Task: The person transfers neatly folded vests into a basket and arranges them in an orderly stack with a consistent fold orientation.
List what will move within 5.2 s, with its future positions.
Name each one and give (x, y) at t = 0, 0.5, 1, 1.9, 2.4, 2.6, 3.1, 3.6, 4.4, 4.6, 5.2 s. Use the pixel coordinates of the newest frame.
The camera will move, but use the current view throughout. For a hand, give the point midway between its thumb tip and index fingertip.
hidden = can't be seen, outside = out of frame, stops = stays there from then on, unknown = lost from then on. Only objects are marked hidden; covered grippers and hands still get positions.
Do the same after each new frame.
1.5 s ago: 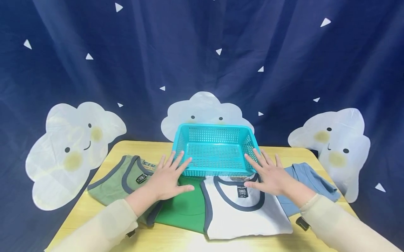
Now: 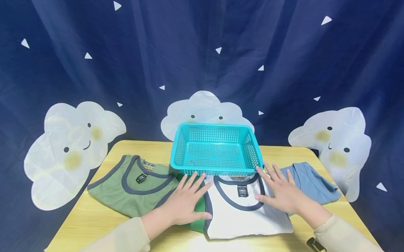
right hand: (257, 182) (258, 185) (260, 187) (257, 197) (257, 198) (259, 198) (264, 198) (269, 195) (270, 200) (269, 199) (268, 196)

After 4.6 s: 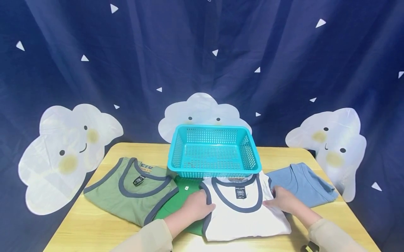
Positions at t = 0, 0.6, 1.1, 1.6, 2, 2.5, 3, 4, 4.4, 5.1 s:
white vest with navy trim: (243, 209) (243, 209) (243, 209) (244, 209) (244, 208) (246, 207) (249, 205) (251, 201) (252, 198) (250, 188)
left hand: (209, 202) (211, 198) (214, 203) (216, 201) (217, 199) (219, 199) (219, 197) (219, 192) (218, 189) (215, 179)
right hand: (267, 200) (265, 197) (261, 197) (260, 197) (260, 198) (265, 198) (272, 196) (280, 192) (279, 187) (278, 176)

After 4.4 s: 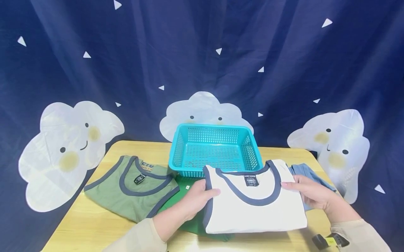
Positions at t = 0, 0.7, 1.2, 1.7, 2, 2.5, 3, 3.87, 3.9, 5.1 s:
white vest with navy trim: (254, 199) (252, 188) (243, 174) (233, 161) (230, 154) (221, 145) (217, 145) (215, 152) (215, 152) (215, 156)
left hand: (219, 189) (217, 179) (210, 165) (200, 152) (197, 145) (191, 135) (186, 134) (187, 142) (188, 142) (192, 151)
right hand: (282, 188) (280, 177) (273, 165) (261, 152) (257, 145) (247, 137) (241, 137) (239, 143) (239, 143) (238, 155)

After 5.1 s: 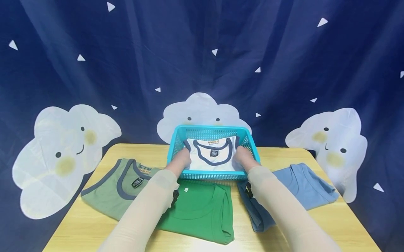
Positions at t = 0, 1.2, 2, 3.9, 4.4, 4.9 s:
right hand: (236, 156) (237, 152) (232, 143) (225, 163) stops

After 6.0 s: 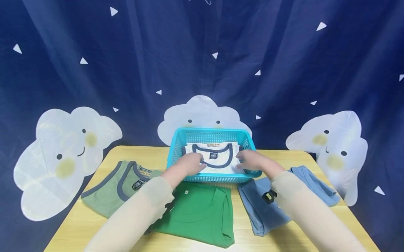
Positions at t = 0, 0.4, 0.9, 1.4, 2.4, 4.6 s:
left hand: (204, 163) (215, 167) (230, 174) (248, 183) (258, 199) unknown
right hand: (236, 162) (242, 163) (258, 163) (276, 161) (301, 168) unknown

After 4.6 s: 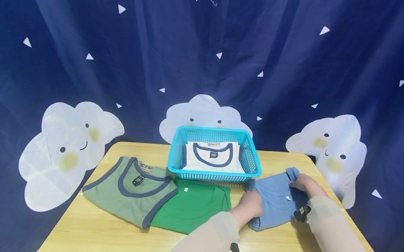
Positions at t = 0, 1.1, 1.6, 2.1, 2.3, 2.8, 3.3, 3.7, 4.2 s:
light blue folded vest: hidden (276, 201) (276, 201) (276, 201) (276, 201) (281, 200) (287, 195) (285, 190) (278, 179)

